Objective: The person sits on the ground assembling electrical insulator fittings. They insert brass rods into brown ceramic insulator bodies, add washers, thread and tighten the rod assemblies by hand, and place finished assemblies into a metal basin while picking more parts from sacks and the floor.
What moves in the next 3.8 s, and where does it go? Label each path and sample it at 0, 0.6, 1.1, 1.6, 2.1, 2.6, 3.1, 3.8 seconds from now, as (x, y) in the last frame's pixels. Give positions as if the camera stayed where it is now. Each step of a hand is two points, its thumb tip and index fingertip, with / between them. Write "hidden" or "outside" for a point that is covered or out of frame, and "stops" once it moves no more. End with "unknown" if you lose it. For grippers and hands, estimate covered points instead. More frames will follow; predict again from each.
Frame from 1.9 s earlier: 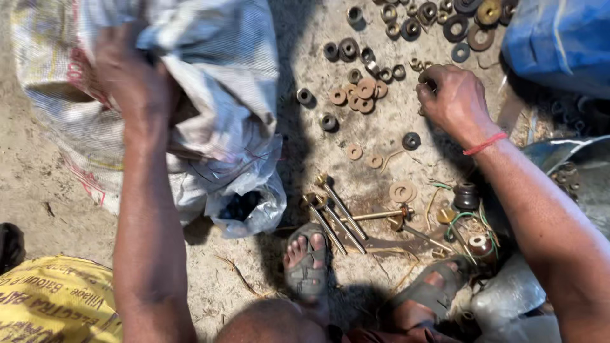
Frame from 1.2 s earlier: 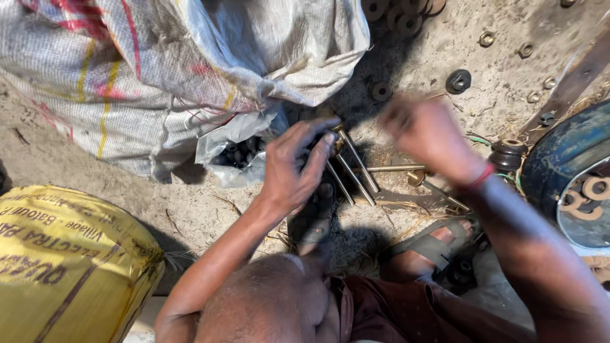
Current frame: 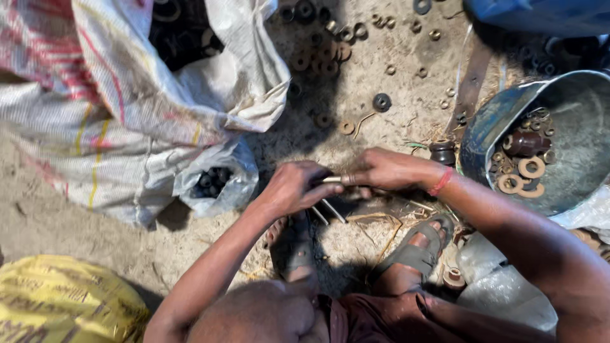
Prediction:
brass rod: (332, 179) (296, 174) (330, 169) (356, 120) (264, 134) (164, 163) (222, 149) hidden
tan fibre washer: hidden hidden hidden (389, 74) (253, 166) (205, 184) (234, 185) hidden
short brown ceramic insulator: hidden hidden hidden hidden hidden hidden (231, 36) (321, 108)
left hand: (337, 193)/(328, 181) (277, 193)/(285, 204) (317, 169)/(319, 190) (338, 133)/(343, 152) (228, 157)/(271, 142) (178, 183)/(236, 177) (213, 165)/(255, 173) (278, 144)/(283, 156)
right hand: (346, 181)/(353, 193) (370, 98)/(371, 93) (507, 126)/(514, 117) (408, 83)/(409, 68) (302, 45)/(284, 57) (198, 28)/(186, 15) (233, 47)/(235, 26) (311, 105)/(309, 90)

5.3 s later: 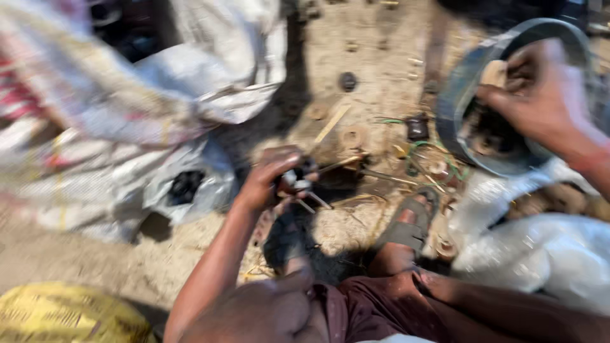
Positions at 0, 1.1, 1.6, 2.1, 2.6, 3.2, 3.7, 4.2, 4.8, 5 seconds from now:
brass rod: (319, 138) (233, 132) (225, 113) (254, 124) (282, 145) (262, 119) (278, 119) (310, 160) (347, 135) (333, 141)
short brown ceramic insulator: (295, 179) (214, 177) (227, 174) (245, 179) (250, 190) (254, 173) (251, 167) (260, 179) hidden hidden
large tan fibre washer: (493, 76) (218, 163) (225, 161) (247, 164) (257, 179) (257, 163) hidden hidden hidden hidden
tall brown ceramic insulator: hidden hidden hidden (289, 73) (269, 161) (259, 141) (265, 142) (286, 171) (335, 154) (320, 159)
small tan washer: hidden hidden hidden hidden hidden hidden (310, 84) (346, 145) (343, 144) (325, 134)
left hand: (294, 158)/(308, 162) (203, 159)/(240, 134) (190, 151)/(234, 129) (233, 153)/(254, 139) (237, 146)/(285, 150) (246, 146)/(262, 133) (255, 143)/(268, 135) (294, 182)/(299, 156) (318, 155)/(328, 147) (312, 158)/(321, 152)
right hand: (472, 96)/(504, 73) (190, 30)/(174, 13) (192, 36)/(173, 3) (302, 88)/(280, 52) (274, 144)/(265, 128) (316, 69)/(311, 70) (310, 91)/(305, 65) (357, 161)/(341, 139) (205, 181)/(188, 179) (188, 187)/(182, 183)

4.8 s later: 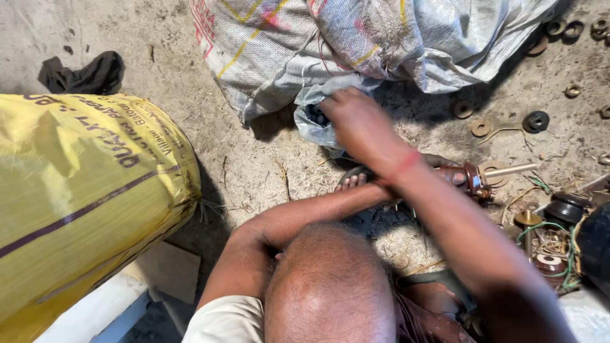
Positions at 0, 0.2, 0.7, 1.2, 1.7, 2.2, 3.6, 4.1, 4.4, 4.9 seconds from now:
white woven sack: (362, 43) (362, 43) (362, 43) outside (310, 16) stops
brass rod: (494, 172) (472, 168) (460, 93) outside (482, 140) (489, 131) (484, 130) (491, 181) (481, 197) (470, 124)
short brown ceramic insulator: hidden hidden hidden (383, 22) (409, 162) (412, 159) (403, 148) (402, 150) stops
large tan fibre washer: hidden hidden hidden outside (411, 83) (428, 157) hidden hidden hidden hidden
tall brown ceramic insulator: (464, 181) (444, 175) (431, 112) outside (444, 148) (453, 143) (443, 138) (448, 177) (444, 189) (432, 137)
small tan washer: (481, 178) (472, 157) (449, 102) (456, 121) (464, 143) (473, 136) (463, 134) (472, 180) (471, 197) (450, 130)
brass cap washer: hidden hidden hidden (463, 80) (539, 124) (536, 117) (471, 133) (480, 181) (479, 198) (456, 129)
dark metal washer: hidden hidden hidden hidden hidden hidden (551, 121) (537, 184) (495, 198) (463, 126)
left hand: (451, 171)/(458, 170) (441, 169)/(447, 169) (425, 103)/(425, 115) outside (431, 145)/(447, 139) (446, 135)/(451, 140) (434, 138)/(446, 130) (444, 182)/(450, 167) (445, 205)/(444, 177) (429, 133)/(434, 135)
right hand: (343, 121)/(330, 110) (316, 116)/(313, 109) (526, 105)/(518, 89) (455, 80)/(474, 74) (556, 112)/(538, 103) (575, 110)/(519, 107) (549, 135)/(562, 105) (538, 202)/(541, 182) (489, 214)/(494, 197) (560, 52)/(564, 21)

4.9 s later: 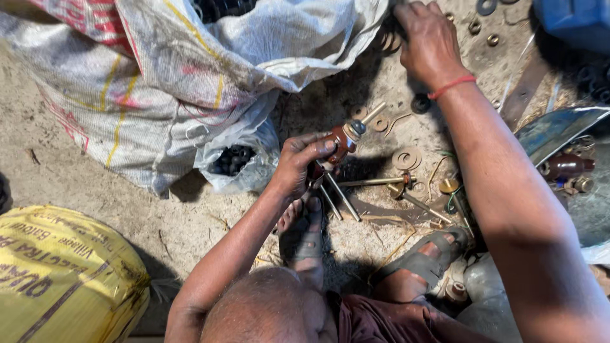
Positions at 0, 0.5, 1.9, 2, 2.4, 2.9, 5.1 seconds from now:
brass rod: (362, 123) (366, 113) (378, 129) (379, 128) (376, 135) (377, 140) (496, 185)
short brown ceramic insulator: (315, 169) (319, 167) (316, 171) (317, 170) (312, 171) hidden (421, 162)
tall brown ceramic insulator: (336, 144) (339, 141) (342, 150) (342, 149) (339, 152) (342, 153) (448, 172)
small tan washer: (349, 133) (350, 129) (356, 141) (357, 140) (356, 143) (359, 147) (475, 180)
brass cap washer: (353, 131) (354, 125) (361, 138) (362, 137) (361, 142) (364, 145) (482, 181)
dark metal washer: (357, 127) (359, 121) (366, 135) (367, 135) (365, 140) (369, 143) (490, 183)
brass nut: hidden (394, 93) (403, 120) (404, 120) (399, 129) (404, 129) (510, 188)
left hand: (330, 143)/(339, 140) (327, 138)/(341, 138) (332, 149)/(347, 145) (332, 151)/(346, 145) (331, 153)/(342, 146) (335, 157)/(344, 146) (460, 179)/(448, 158)
right hand: (410, 37)/(401, 13) (402, 94)/(414, 82) (412, 129)/(408, 111) (407, 135)/(403, 115) (406, 136)/(400, 120) (424, 109)/(417, 123) (581, 197)/(548, 176)

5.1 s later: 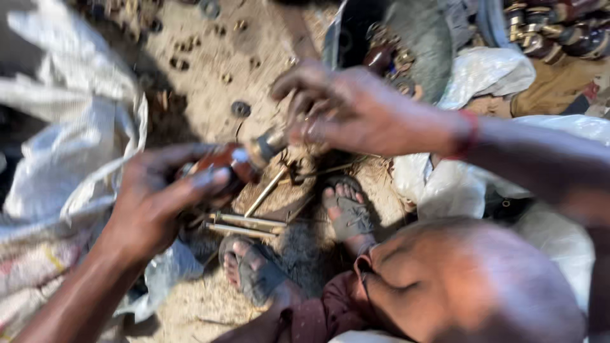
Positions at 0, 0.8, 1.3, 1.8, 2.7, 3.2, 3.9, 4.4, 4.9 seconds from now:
brass rod: (240, 231) (240, 231) (240, 231) (240, 231) (224, 216) (236, 216) (225, 232) (199, 233) (199, 233)
brass rod: (250, 220) (250, 220) (250, 220) (250, 220) (239, 224) (246, 211) (220, 225) (171, 243) (171, 243)
brass rod: (320, 169) (320, 169) (320, 169) (302, 174) (256, 185) (258, 176) (241, 215) stops
brass rod: (348, 144) (348, 144) (348, 144) hidden hidden hidden hidden (315, 156) (290, 180)
tan fibre washer: hidden hidden hidden hidden hidden hidden hidden (308, 164) (321, 169)
left hand: (220, 173)/(232, 152) (389, 35)/outside unknown
right hand: (311, 109)/(304, 104) outside unknown

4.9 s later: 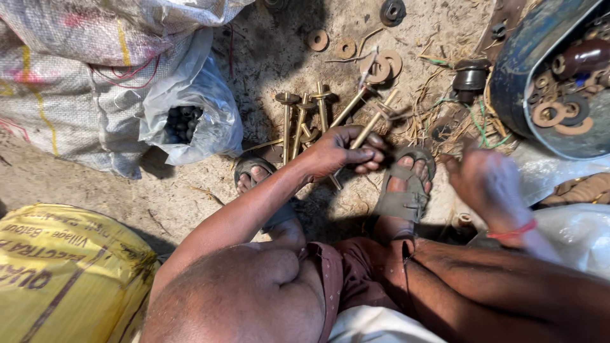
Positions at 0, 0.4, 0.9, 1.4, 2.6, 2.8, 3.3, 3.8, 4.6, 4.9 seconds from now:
white woven sack: (95, 67) (95, 67) (95, 67) (95, 67) (95, 67) (95, 67) (95, 67) (36, 27) (36, 45) (33, 44)
brass rod: (370, 127) (390, 161) (325, 147) (341, 73) (357, 105) (370, 157) (349, 140) (311, 53) (145, 15) (157, 15)
tan fibre washer: (413, 138) (423, 150) hidden hidden hidden hidden hidden hidden hidden hidden
large grey washer: hidden hidden hidden hidden hidden hidden (298, 149) (255, 52) (124, 39) (130, 41)
left hand: (370, 153)/(380, 144) (379, 183)/(397, 159) (351, 156)/(340, 152) (347, 96)/(349, 84) (367, 142)/(375, 130) (362, 180)/(368, 182) (301, 136)/(307, 136) (273, 48)/(267, 37) (96, 9)/(117, 8) (103, 14)/(122, 19)
right hand: (435, 157)/(442, 143) (432, 144)/(420, 137) (403, 122)/(400, 110) (415, 92)/(415, 76) (562, 67)/outside (378, 173)/(367, 155) (384, 150)/(378, 137) (299, 6)/outside (295, 15)/outside (310, 34)/(317, 27)

